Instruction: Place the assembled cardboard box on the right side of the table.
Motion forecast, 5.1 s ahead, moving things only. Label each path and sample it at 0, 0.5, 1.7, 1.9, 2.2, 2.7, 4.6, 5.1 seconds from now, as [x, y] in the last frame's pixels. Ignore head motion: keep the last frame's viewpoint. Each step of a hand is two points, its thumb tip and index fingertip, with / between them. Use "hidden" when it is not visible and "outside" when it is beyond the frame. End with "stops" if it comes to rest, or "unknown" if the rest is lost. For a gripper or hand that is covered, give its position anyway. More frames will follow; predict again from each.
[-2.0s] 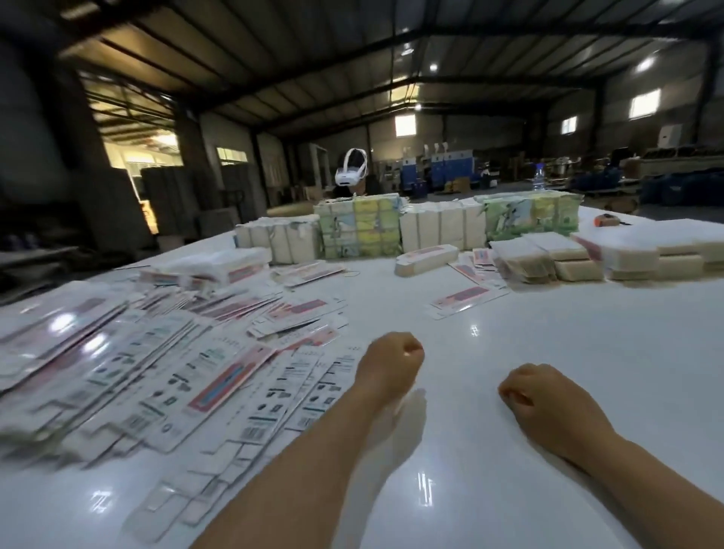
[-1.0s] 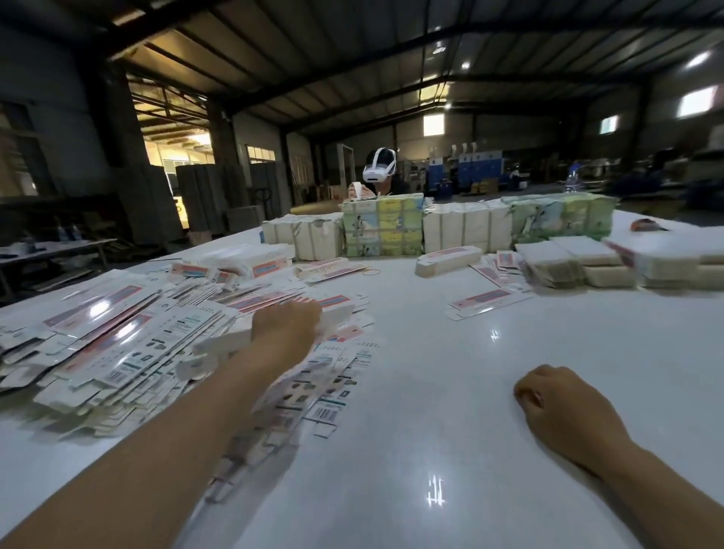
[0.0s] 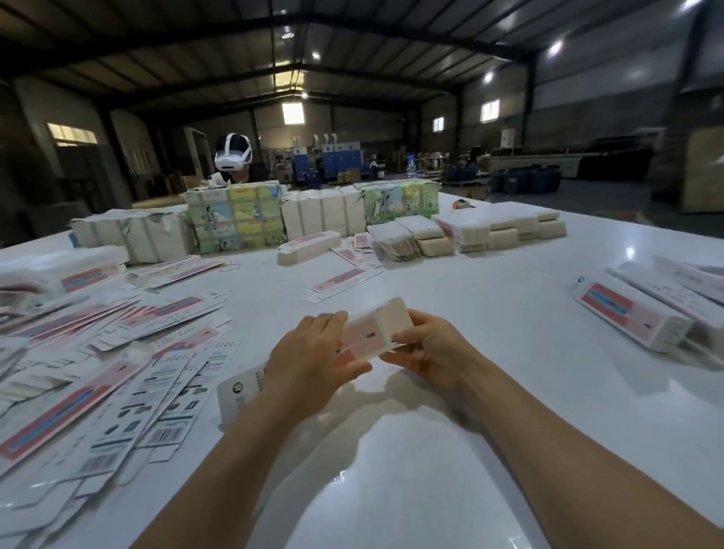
white and pink cardboard box: [317, 360] [304, 362] [298, 379] [301, 378] [297, 378] [298, 377] [339, 331] [547, 313]
left hand: [372, 357]/[347, 303] [358, 336]/[335, 307] [359, 340]/[337, 313] [369, 353]/[345, 311] [363, 350]/[341, 303] [370, 351]/[345, 300] [345, 377]/[333, 368] unknown
right hand: [391, 343]/[378, 319] [404, 307]/[407, 298] [388, 321]/[387, 281] [416, 320]/[397, 330] [377, 324]/[367, 334] [378, 335]/[369, 324] [364, 350]/[359, 307] unknown

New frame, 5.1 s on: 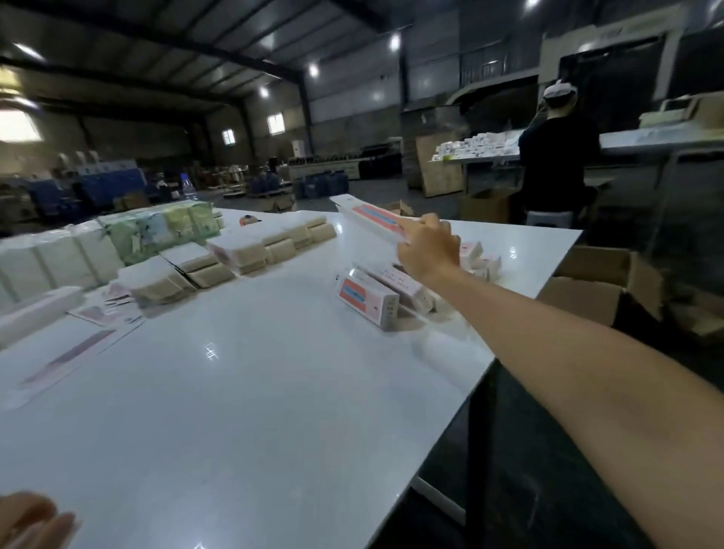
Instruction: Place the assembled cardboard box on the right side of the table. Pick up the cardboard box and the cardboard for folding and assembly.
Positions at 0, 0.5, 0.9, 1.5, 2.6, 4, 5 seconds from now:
white and pink cardboard box: [260, 332] [390, 273] stops

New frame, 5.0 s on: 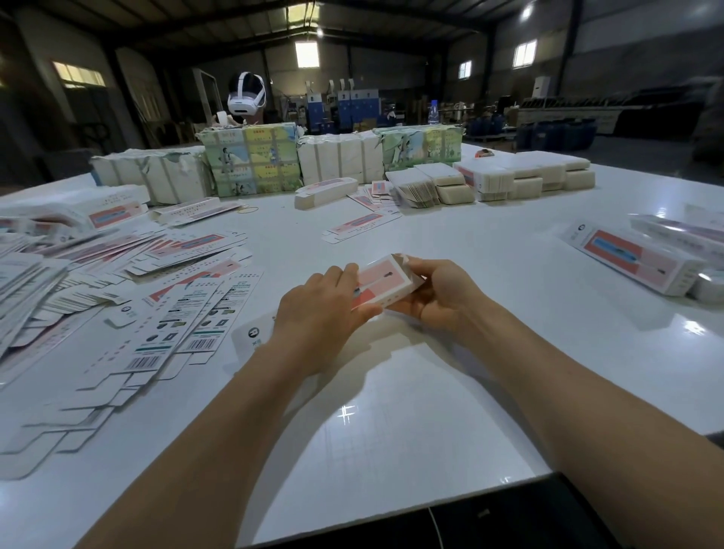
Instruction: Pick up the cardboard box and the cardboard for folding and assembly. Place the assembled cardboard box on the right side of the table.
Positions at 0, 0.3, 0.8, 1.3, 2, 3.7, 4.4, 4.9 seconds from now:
white and pink cardboard box: [326, 306] [322, 307] [320, 307] [311, 308] [318, 312] hidden hidden hidden
white and pink cardboard box: [161, 334] [161, 334] [161, 334] [161, 334] [161, 334] [161, 334] [161, 334] [136, 339]
left hand: [376, 298]/[352, 259] [373, 301]/[351, 260] [374, 300]/[345, 254] [367, 299]/[335, 257] [367, 298]/[342, 264] unknown
right hand: [403, 271]/[390, 265] [394, 277]/[377, 275] [396, 268]/[378, 274] [370, 292]/[358, 277] [395, 275]/[398, 232] unknown

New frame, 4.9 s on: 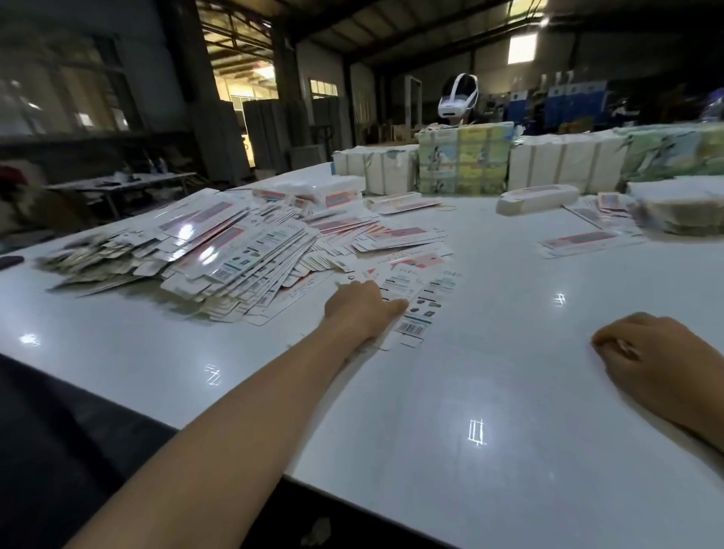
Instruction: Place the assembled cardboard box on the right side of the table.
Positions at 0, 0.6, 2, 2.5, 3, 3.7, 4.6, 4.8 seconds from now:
white and pink cardboard box: [368, 308] [520, 296] [571, 328] [557, 328] [565, 329] [546, 317] [553, 333] [551, 333]
left hand: [406, 297]/[371, 299] [541, 315]/[527, 267] [622, 374]/[610, 271] [606, 372]/[595, 278] [621, 362]/[601, 293] [620, 313]/[559, 285] [655, 337]/[586, 296] [640, 330]/[583, 297]
right hand: [608, 354]/[592, 355] [642, 318]/[617, 312] [670, 356]/[644, 311] [643, 344]/[651, 290] [660, 352]/[622, 339] [715, 292]/[715, 288] [664, 327]/[686, 256] [674, 321]/[680, 260]

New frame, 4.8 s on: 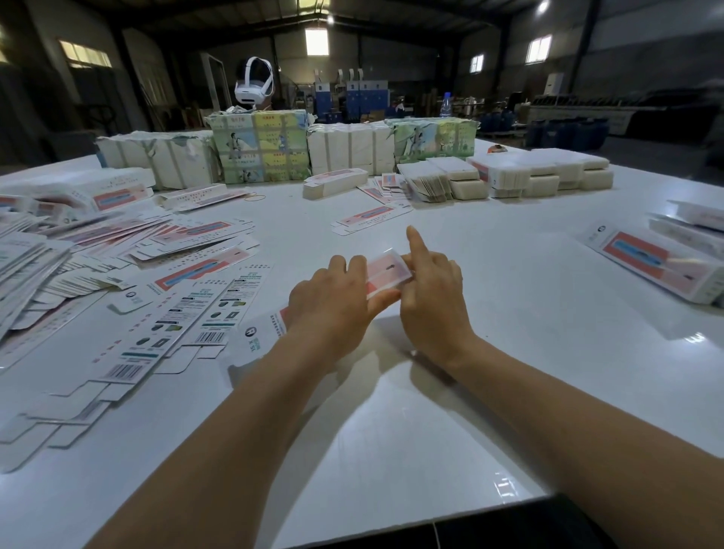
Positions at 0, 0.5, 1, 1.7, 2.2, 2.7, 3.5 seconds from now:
left hand: [393, 284]/[358, 265] [396, 288]/[358, 258] [388, 290]/[356, 253] [386, 304]/[360, 251] [391, 301]/[362, 250] [392, 302]/[358, 257] [393, 292]/[353, 257]
right hand: [412, 272]/[410, 223] [445, 262]/[436, 270] [412, 258]/[391, 262] [400, 292]/[390, 283] [407, 278]/[406, 273] [412, 276]/[404, 263] [406, 273]/[397, 273]

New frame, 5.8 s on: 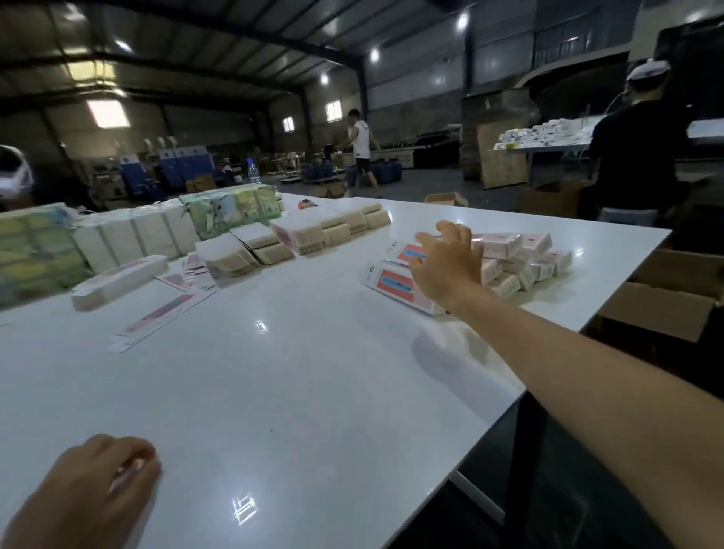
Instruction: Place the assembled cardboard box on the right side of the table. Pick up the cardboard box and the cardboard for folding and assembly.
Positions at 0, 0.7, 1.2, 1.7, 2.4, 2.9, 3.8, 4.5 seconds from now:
white and pink cardboard box: [439, 260] hidden hidden hidden hidden [347, 291] stops
white and pink cardboard box: outside outside outside outside outside [24, 482] outside outside
left hand: [146, 480]/[150, 472] [141, 450]/[149, 449] outside outside outside [109, 434]/[134, 396] [150, 469]/[101, 414] [141, 471]/[86, 427]
right hand: [416, 252]/[417, 235] [155, 425]/[150, 437] [157, 417]/[148, 433] [163, 417]/[151, 438] [152, 420]/[146, 432] [164, 382]/[118, 391] [151, 435]/[108, 416] [140, 438]/[104, 444]

